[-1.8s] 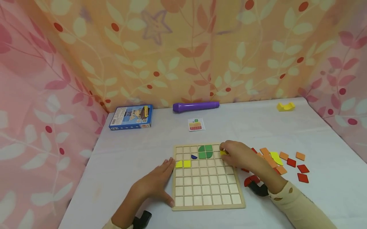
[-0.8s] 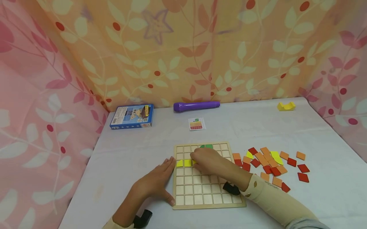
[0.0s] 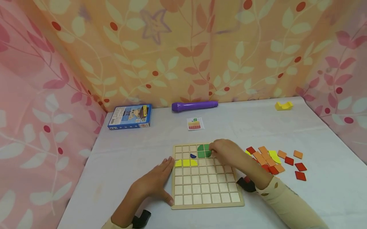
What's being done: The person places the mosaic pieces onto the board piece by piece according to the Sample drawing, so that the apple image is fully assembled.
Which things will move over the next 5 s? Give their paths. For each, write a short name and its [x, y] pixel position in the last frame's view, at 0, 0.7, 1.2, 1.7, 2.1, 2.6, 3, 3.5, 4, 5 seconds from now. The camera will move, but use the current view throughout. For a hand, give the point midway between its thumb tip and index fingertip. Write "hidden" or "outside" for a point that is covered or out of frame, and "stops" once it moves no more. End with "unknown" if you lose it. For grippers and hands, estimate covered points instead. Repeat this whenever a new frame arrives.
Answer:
yellow square tile: [248, 153] [247, 154] [246, 152] [242, 154] [243, 151] [235, 152] [219, 159] [202, 161] stops
right hand: [213, 155] [247, 156] [247, 154] [243, 155] [243, 153] [237, 154] [219, 161] [203, 164] [202, 166] unknown

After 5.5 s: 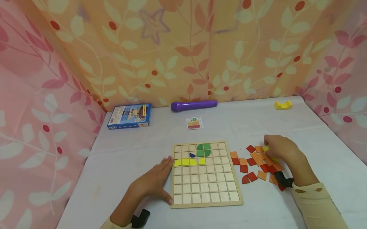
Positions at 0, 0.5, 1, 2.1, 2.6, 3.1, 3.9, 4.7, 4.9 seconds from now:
yellow square tile: [266, 148] [263, 146] [238, 153] [209, 160] stops
yellow rounded tile: [276, 160] [276, 160] [276, 160] [276, 160] [274, 158] [272, 156] hidden [257, 145] [257, 145]
right hand: [269, 153] [261, 151] [239, 156] [207, 164] [241, 155] [276, 158] [263, 149] [256, 148] [255, 148]

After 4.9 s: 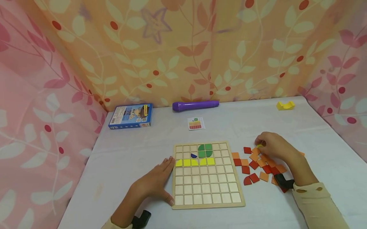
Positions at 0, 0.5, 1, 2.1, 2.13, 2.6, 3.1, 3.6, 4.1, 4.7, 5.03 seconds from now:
yellow rounded tile: [259, 146] [259, 145] [256, 146] [218, 160] stops
orange square tile: [303, 154] [303, 154] [303, 154] [303, 154] [303, 154] [303, 154] [279, 151] [261, 149] [258, 149] [236, 156] [227, 166]
right hand: [257, 149] [255, 149] [252, 149] [214, 164] [214, 164] [225, 160] [289, 152] [259, 151] [256, 151] [237, 160] [226, 169]

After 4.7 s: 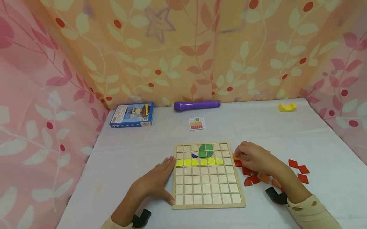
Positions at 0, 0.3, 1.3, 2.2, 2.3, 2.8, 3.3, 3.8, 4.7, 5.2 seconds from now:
orange square tile: [237, 156] [228, 167] [201, 171] [180, 171] stops
orange square tile: [279, 151] [279, 151] [279, 151] [279, 151] [279, 151] [279, 151] [266, 152] [266, 151] [264, 150] [252, 149]
right hand: [238, 161] [227, 169] [201, 174] [179, 173] [178, 174] [211, 168] [264, 156] [269, 156] [266, 152] [255, 150]

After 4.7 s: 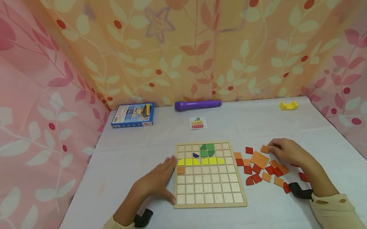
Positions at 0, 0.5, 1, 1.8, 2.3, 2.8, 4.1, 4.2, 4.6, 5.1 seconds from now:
orange square tile: [265, 149] [253, 148] [236, 154] [208, 167] [195, 169] [190, 169] stops
right hand: [268, 151] [256, 149] [240, 155] [211, 167] [197, 169] [194, 170] [240, 156] [242, 156] [239, 157] [239, 158]

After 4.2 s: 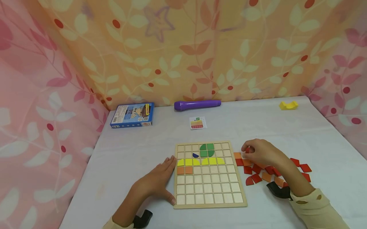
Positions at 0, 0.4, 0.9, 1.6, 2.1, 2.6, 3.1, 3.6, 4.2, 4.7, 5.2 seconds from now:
orange square tile: [237, 155] [237, 155] [238, 156] [233, 159] [220, 164] [206, 167] [197, 169] [196, 170] hidden hidden [197, 169]
right hand: [242, 156] [239, 157] [239, 158] [236, 160] [224, 164] [210, 167] [201, 170] [197, 169] [190, 172] [188, 172] [216, 167]

